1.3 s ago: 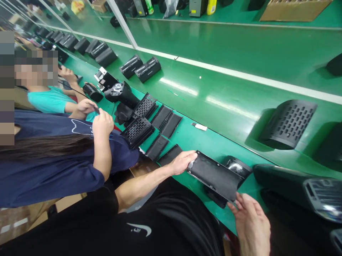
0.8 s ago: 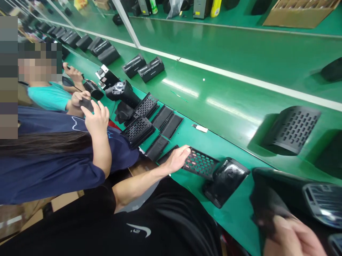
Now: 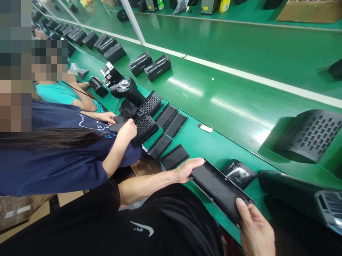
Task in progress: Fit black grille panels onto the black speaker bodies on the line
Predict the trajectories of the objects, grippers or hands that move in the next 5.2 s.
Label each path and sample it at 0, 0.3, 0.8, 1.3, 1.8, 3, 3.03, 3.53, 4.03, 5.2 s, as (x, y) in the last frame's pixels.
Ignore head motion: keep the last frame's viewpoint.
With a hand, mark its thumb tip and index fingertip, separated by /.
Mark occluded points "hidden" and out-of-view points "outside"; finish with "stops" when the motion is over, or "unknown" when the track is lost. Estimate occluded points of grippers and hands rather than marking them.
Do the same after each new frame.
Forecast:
left hand: (206, 163)/(205, 167) (207, 170)/(205, 167) (209, 171)/(208, 169) (209, 175)/(209, 169) (202, 178)/(212, 167) (199, 179)/(214, 167) (199, 179)/(214, 167) (202, 175)/(209, 163) (206, 165)/(211, 166) (205, 175)/(209, 168)
right hand: (236, 195)/(239, 207) (238, 199)/(240, 208) (241, 206)/(246, 215) (244, 205)/(246, 210) (243, 207)/(247, 209) (237, 207)/(241, 203) (237, 207)/(240, 203) (239, 206)/(241, 206) (243, 207)/(242, 203) (240, 206)/(241, 205)

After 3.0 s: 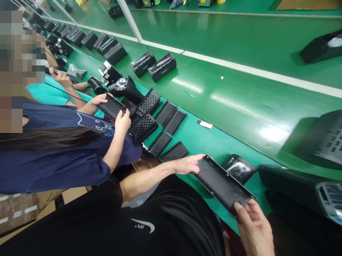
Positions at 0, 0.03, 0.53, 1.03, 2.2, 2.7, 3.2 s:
black perforated grille panel: (223, 185) (224, 185) (222, 185) (222, 186) (222, 186) (220, 186) (199, 189)
black mesh cloth sheet: (223, 186) (223, 186) (222, 185) (222, 186) (222, 186) (220, 186) (199, 189)
left hand: (198, 174)/(213, 162) (198, 174)/(213, 163) (201, 170)/(209, 158) (205, 161)/(210, 162) (203, 170)/(208, 164) (203, 168)/(207, 163) (204, 166)/(207, 174)
right hand: (236, 201)/(240, 198) (236, 201)/(240, 198) (239, 201)/(240, 200) (242, 201)/(242, 198) (239, 200)/(241, 199) (237, 199)/(239, 200) (227, 192)/(221, 185)

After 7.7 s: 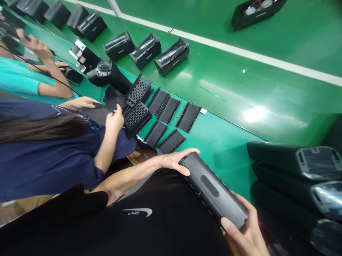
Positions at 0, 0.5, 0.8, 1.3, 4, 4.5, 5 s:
black perforated grille panel: hidden hidden hidden hidden (214, 175) (227, 162) (227, 171)
black speaker body: (213, 190) (210, 187) (209, 187) (212, 183) (212, 177) (224, 161) (222, 169)
left hand: (189, 176)/(199, 153) (189, 173)/(198, 152) (189, 174)/(197, 153) (193, 170)/(196, 152) (207, 149)/(202, 142) (223, 131)/(215, 121) (222, 144)/(227, 127)

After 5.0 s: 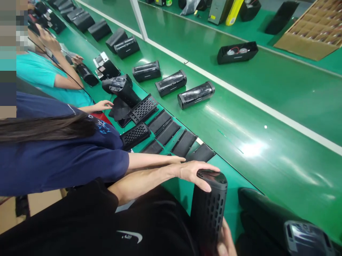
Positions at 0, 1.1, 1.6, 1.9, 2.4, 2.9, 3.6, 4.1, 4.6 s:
black perforated grille panel: (214, 217) (225, 179) (271, 137) (282, 155) stops
black speaker body: (208, 212) (220, 180) (264, 140) (277, 155) stops
black grille panel with mesh lining: (202, 154) (202, 154) (202, 154) (202, 154) (198, 186) (204, 234) (209, 240) (212, 233) (211, 230)
left hand: (212, 194)/(221, 172) (230, 155)/(231, 146) unknown

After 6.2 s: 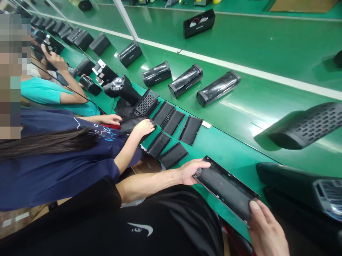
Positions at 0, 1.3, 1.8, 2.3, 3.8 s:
black grille panel with mesh lining: (227, 188) (219, 184) (216, 182) (216, 183) (224, 181)
right hand: (250, 201)/(252, 200) (235, 195)/(241, 199) (235, 193)/(239, 198) (235, 195)/(239, 199) (244, 197)/(247, 199)

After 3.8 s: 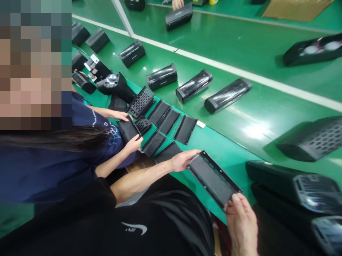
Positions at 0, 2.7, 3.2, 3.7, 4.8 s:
black grille panel with mesh lining: (214, 179) (190, 167) (195, 177) (199, 186) hidden
black speaker body: (291, 183) hidden hidden (212, 191) (232, 215)
left hand: (196, 154)/(202, 156) (113, 118)/(129, 125) unknown

